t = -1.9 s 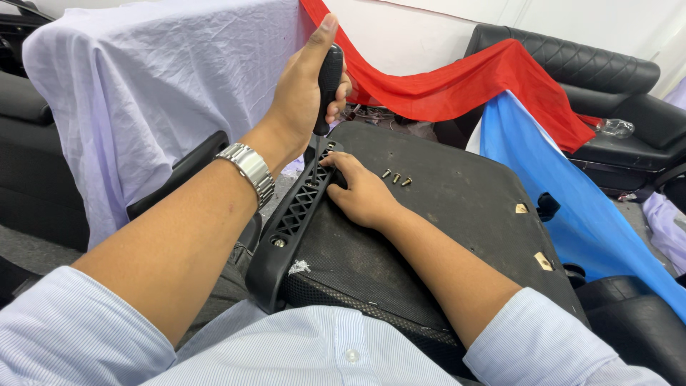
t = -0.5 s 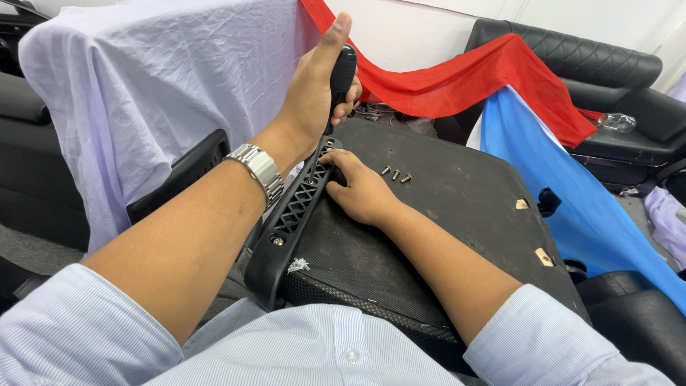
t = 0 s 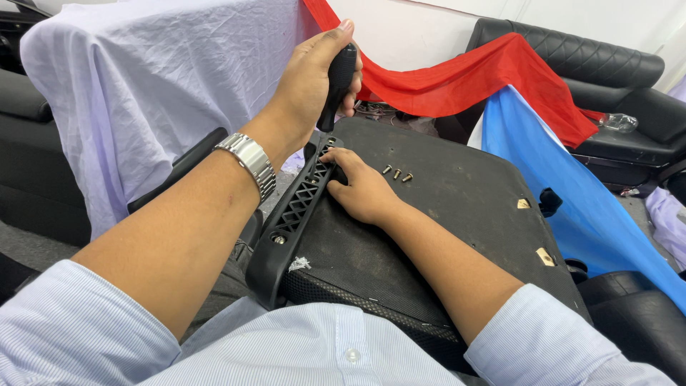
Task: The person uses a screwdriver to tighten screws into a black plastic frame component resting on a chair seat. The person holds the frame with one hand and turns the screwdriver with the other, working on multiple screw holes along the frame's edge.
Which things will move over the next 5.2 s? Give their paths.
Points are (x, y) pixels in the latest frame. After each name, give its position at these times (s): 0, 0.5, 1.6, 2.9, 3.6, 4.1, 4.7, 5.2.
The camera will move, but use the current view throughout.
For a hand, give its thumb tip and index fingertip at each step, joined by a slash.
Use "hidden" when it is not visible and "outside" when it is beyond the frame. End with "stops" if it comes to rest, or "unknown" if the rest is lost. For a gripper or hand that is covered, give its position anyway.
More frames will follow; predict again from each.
left hand: (346, 22)/(353, 64) (351, 25)/(343, 62) (322, 17)/(341, 65) (335, 14)/(344, 63) (339, 15)/(346, 66) (341, 20)/(349, 55) (322, 14)/(341, 64) (326, 18)/(343, 68)

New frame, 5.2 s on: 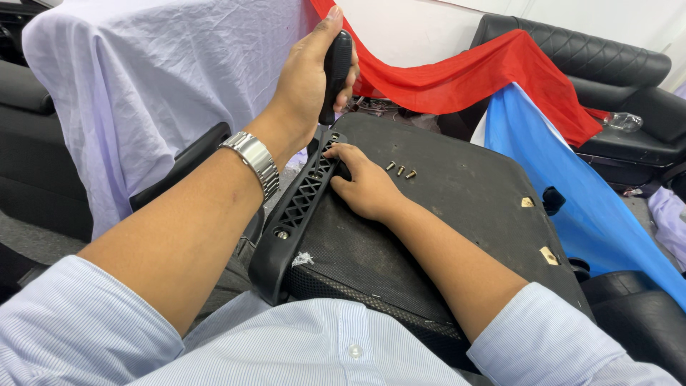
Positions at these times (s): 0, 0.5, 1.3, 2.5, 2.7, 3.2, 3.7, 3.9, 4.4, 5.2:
black-handled screwdriver: (331, 94) (328, 95) (330, 93) (331, 93) (325, 92) (341, 96) (340, 95) (336, 92) (339, 92) (317, 91)
left hand: (331, 10)/(347, 62) (335, 7)/(345, 57) (333, 7)/(343, 63) (339, 10)/(349, 58) (328, 5)/(342, 60) (356, 14)/(354, 61) (346, 8)/(355, 70) (346, 5)/(350, 56) (342, 6)/(353, 69) (308, 5)/(330, 65)

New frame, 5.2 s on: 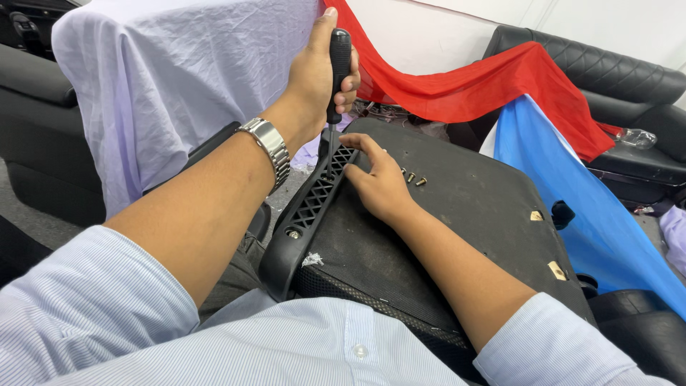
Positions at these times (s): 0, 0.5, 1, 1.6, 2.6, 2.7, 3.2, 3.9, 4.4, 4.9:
black-handled screwdriver: (336, 92) (343, 96) (352, 94) (354, 94) (352, 94) (352, 95) (354, 94) (355, 97) (345, 97) (347, 96)
left hand: (332, 8)/(349, 67) (358, 5)/(354, 67) (373, 2)/(368, 62) (373, 3)/(372, 60) (360, 11)/(365, 65) (360, 13)/(366, 64) (361, 17)/(376, 51) (388, 17)/(369, 72) (369, 14)/(360, 51) (363, 8)/(369, 53)
right hand: (349, 170)/(342, 144) (327, 171)/(322, 163) (327, 168)/(323, 159) (339, 162)/(328, 153) (352, 181)/(336, 159) (353, 181)/(337, 159) stops

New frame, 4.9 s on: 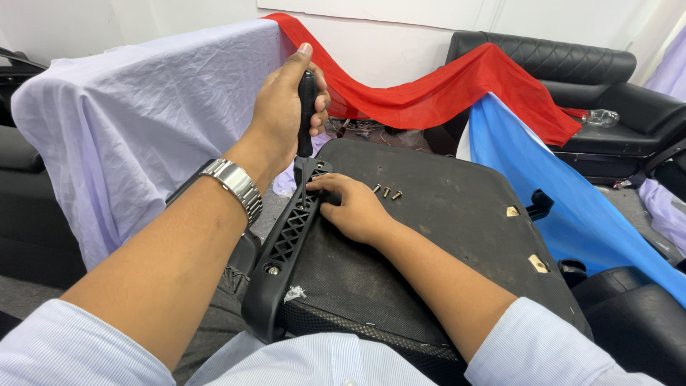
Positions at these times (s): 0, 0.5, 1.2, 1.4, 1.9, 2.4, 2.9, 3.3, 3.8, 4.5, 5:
black-handled screwdriver: (305, 127) (312, 128) (312, 129) (310, 128) (320, 132) (308, 128) (306, 127) (302, 122) stops
left hand: (307, 44)/(321, 83) (324, 44)/(331, 79) (322, 50)/(335, 79) (317, 46)/(331, 78) (329, 54)/(335, 97) (310, 46)/(316, 84) (313, 48)/(316, 80) (297, 45)/(313, 84) (301, 44)/(316, 74) (305, 41)/(315, 86) (290, 43)/(311, 91)

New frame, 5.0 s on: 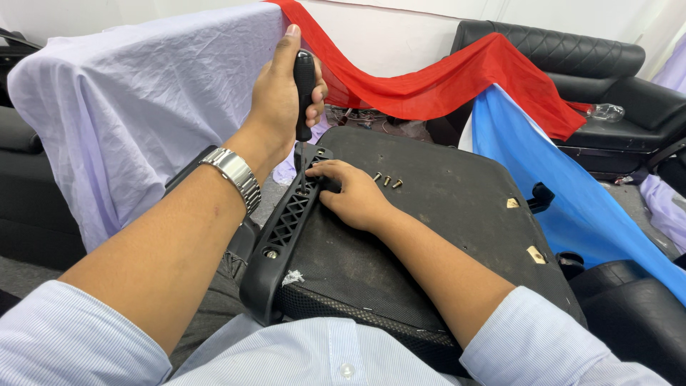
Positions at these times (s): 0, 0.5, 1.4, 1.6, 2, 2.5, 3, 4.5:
left hand: (294, 26)/(314, 78) (304, 28)/(311, 78) (308, 31)/(315, 69) (313, 28)/(328, 75) (323, 38)/(327, 68) (313, 33)/(329, 75) (316, 31)/(326, 63) (319, 31)/(331, 63)

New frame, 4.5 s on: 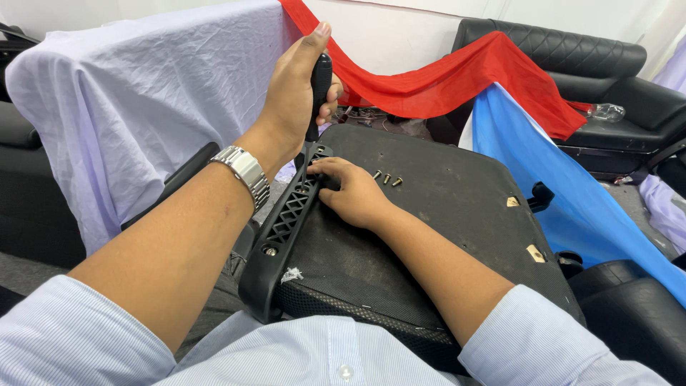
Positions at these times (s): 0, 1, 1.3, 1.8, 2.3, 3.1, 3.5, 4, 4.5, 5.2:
black-handled screwdriver: (315, 110) (312, 109) (313, 109) (311, 108) (309, 109) (295, 113) (313, 113) stops
small metal screw: (302, 190) (302, 188) (302, 189) (300, 190) (302, 189) (307, 187) (309, 185) (314, 182) (323, 187) (322, 192)
left hand: (322, 29)/(334, 61) (319, 25)/(329, 57) (317, 25)/(326, 70) (316, 25)/(327, 64) (309, 24)/(320, 77) (288, 27)/(299, 72) (315, 31)/(330, 88) (326, 35)/(339, 94) (318, 40)/(335, 91) (323, 33)/(326, 70)
right hand: (324, 196)/(309, 172) (324, 195)/(309, 171) (325, 195)/(310, 172) (325, 196)/(311, 172) (326, 196)/(309, 173) (330, 195)/(315, 171) (332, 195)/(319, 169) (337, 195)/(325, 169) (350, 199)/(336, 173) (338, 190)/(332, 181)

